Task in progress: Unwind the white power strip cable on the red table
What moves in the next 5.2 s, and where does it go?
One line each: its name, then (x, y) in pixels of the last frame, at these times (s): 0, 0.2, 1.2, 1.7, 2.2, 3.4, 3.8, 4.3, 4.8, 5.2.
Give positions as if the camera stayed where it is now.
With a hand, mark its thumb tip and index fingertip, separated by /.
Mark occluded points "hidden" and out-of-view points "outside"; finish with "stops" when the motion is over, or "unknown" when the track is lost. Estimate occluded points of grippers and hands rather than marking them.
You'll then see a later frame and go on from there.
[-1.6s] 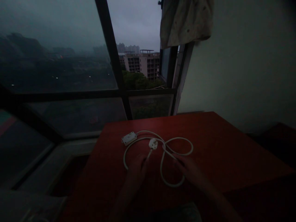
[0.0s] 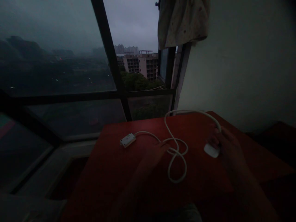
white power strip with cable and plug: (172, 142) (171, 140) (157, 137) (154, 145) (152, 139) (154, 146) (154, 148) (152, 148) (151, 150) (154, 151)
left hand: (165, 151)/(171, 147) (154, 145)/(159, 141) (158, 129)/(156, 125) unknown
right hand: (214, 130)/(210, 127) (219, 130)/(215, 126) (179, 156)/(170, 150) (198, 124)/(196, 120) (177, 130)/(177, 130) unknown

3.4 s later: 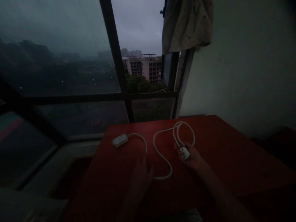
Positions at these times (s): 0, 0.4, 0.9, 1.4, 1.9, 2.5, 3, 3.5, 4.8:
white power strip with cable and plug: (156, 148) (157, 150) (155, 150) (154, 152) (157, 153) (155, 153) (151, 152) (153, 150) (158, 146)
left hand: (150, 165)/(146, 155) (142, 163)/(143, 152) (135, 162)/(138, 154) (138, 165)/(141, 157) (138, 165)/(141, 157) (139, 165)/(142, 158) (140, 163)/(145, 155) (140, 156)/(145, 152) (138, 149)/(142, 146)

